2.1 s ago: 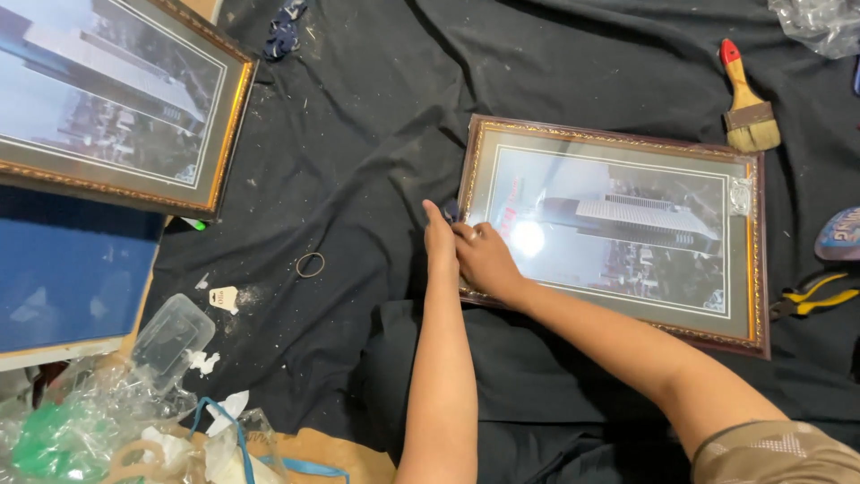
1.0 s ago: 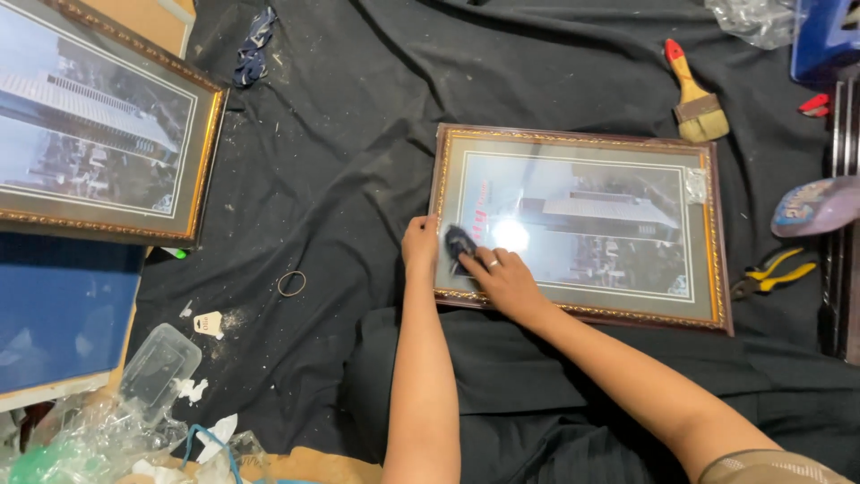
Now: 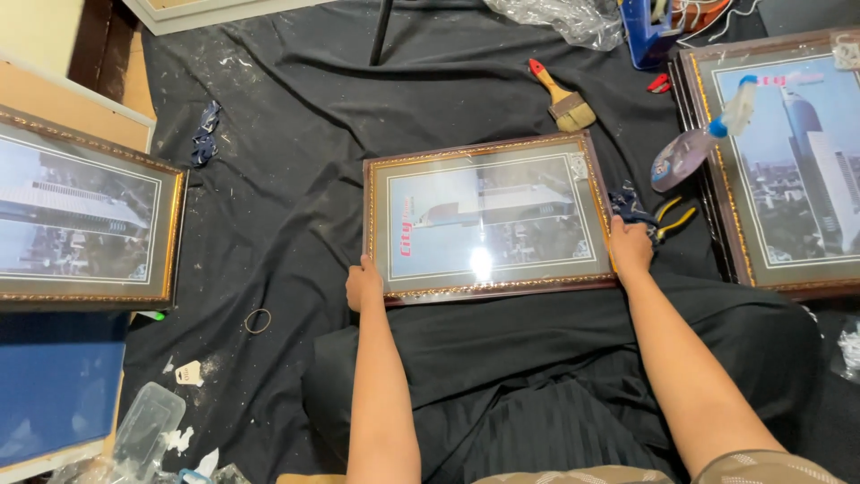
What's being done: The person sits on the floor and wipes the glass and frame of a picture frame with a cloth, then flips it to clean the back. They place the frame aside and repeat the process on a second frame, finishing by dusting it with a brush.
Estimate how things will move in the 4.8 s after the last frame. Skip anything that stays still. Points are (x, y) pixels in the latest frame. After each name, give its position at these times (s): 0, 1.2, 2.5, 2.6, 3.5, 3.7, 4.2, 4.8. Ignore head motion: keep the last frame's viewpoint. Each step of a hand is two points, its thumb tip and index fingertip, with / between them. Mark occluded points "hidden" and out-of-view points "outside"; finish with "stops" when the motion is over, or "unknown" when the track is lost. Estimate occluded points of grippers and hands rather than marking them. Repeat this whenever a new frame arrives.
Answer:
gold-trimmed framed skyscraper picture: (486, 218) (504, 161) outside outside (823, 164) (811, 163) (791, 166) (791, 166)
left hand: (361, 258)/(364, 272) (373, 252)/(385, 229) (843, 157)/(787, 135) (817, 157)/(761, 139) (743, 224)/(708, 194) (666, 236)/(653, 215) (501, 254)/(499, 242) (428, 277)/(426, 267)
right hand: (615, 214)/(626, 229) (658, 210)/(649, 217) outside outside outside/(847, 300) (844, 276)/(822, 290) (778, 226)/(819, 222) (584, 244)/(590, 229)

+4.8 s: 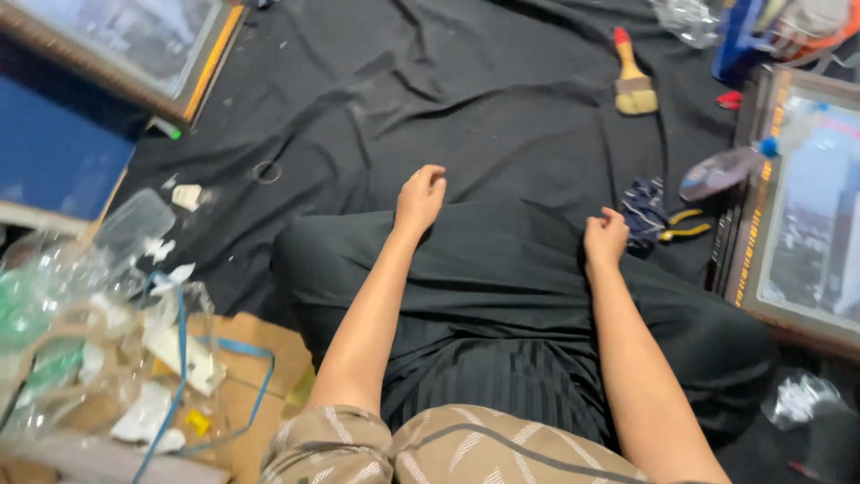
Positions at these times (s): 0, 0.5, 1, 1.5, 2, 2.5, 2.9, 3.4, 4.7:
gold-trimmed framed skyscraper picture: (121, 40) (121, 40) (121, 40) (144, 24) (119, 13) outside outside (491, 103) (517, 117)
left hand: (441, 180)/(442, 172) (347, 145)/(349, 137) (209, 94)/(204, 88) (87, 48)/(24, 42) (52, 13)/(19, 12) outside (220, 22)/(223, 39) (431, 117)/(452, 125) (451, 127)/(468, 144)
right hand: (593, 221)/(604, 210) (551, 206)/(543, 201) (377, 175)/(373, 161) (373, 196)/(353, 159) (365, 194)/(350, 158) (355, 193)/(353, 162) (446, 104)/(428, 129) (621, 176)/(601, 200) (579, 222)/(584, 215)

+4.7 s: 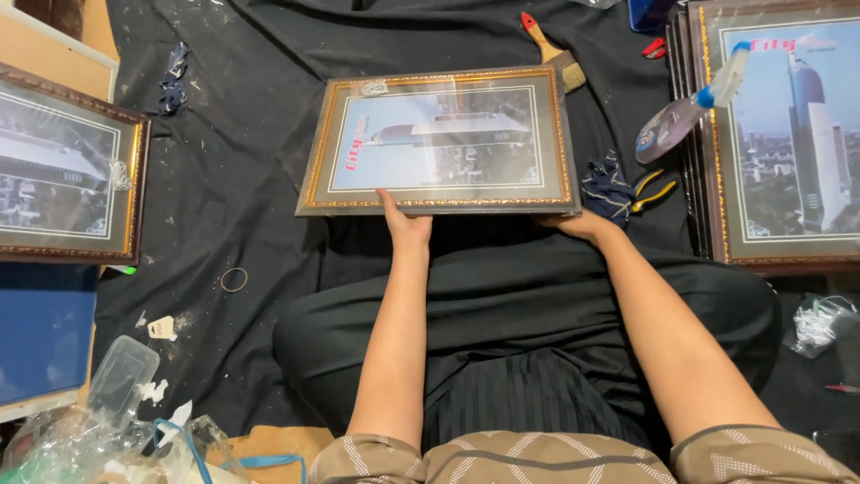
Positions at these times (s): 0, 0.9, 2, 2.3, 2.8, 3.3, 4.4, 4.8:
gold-trimmed framed skyscraper picture: (441, 142) (445, 164) stops
wooden paintbrush with red tip: (554, 55) (554, 55) (552, 42) (564, 30) (612, 129) (508, 220) (289, 226) (282, 217)
left hand: (376, 185)/(401, 187) (430, 228)/(432, 250) (496, 252)/(465, 199) (497, 255)/(465, 201) (493, 253)/(464, 200) (518, 228)/(505, 209) (284, 217)/(282, 224) (279, 207)/(271, 213)
right hand: (537, 224)/(542, 212) (589, 215)/(588, 225) (544, 61)/(568, 43) (554, 57)/(580, 29) (599, 118)/(623, 116) (516, 235)/(514, 207) (571, 214)/(575, 211) (573, 214)/(576, 210)

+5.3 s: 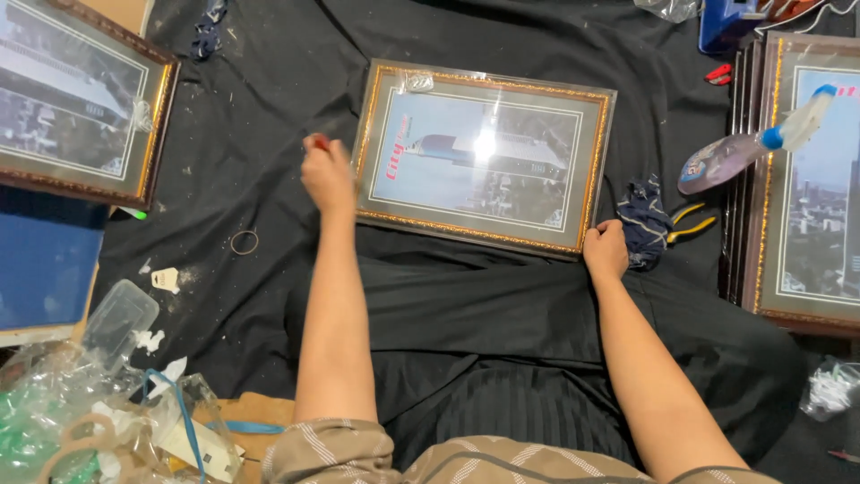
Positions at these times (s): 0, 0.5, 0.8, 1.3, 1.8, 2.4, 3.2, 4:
wooden paintbrush with red tip: (324, 147) (581, 186) (445, 159) (588, 150) (435, 116) (518, 104) (492, 64) (511, 42)
left hand: (337, 142)/(326, 144) (572, 172)/(564, 183) (441, 150)/(432, 160) (583, 137)/(570, 150) (445, 114)/(440, 115) (524, 94)/(517, 96) (505, 63)/(500, 60) (517, 39)/(516, 39)

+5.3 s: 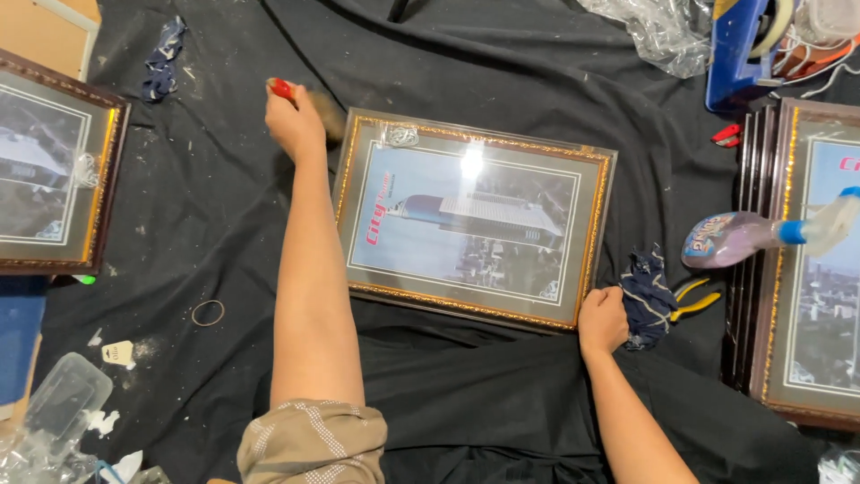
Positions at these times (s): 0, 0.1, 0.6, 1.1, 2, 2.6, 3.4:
wooden paintbrush with red tip: (308, 104) (326, 107) (291, 119) (559, 177) (271, 161) (534, 224) (300, 209)
left hand: (298, 91)/(291, 88) (306, 92)/(303, 94) (301, 123)/(296, 122) (551, 159)/(536, 165) (287, 165)/(271, 165) (532, 212)/(524, 212) (296, 195)/(285, 197)

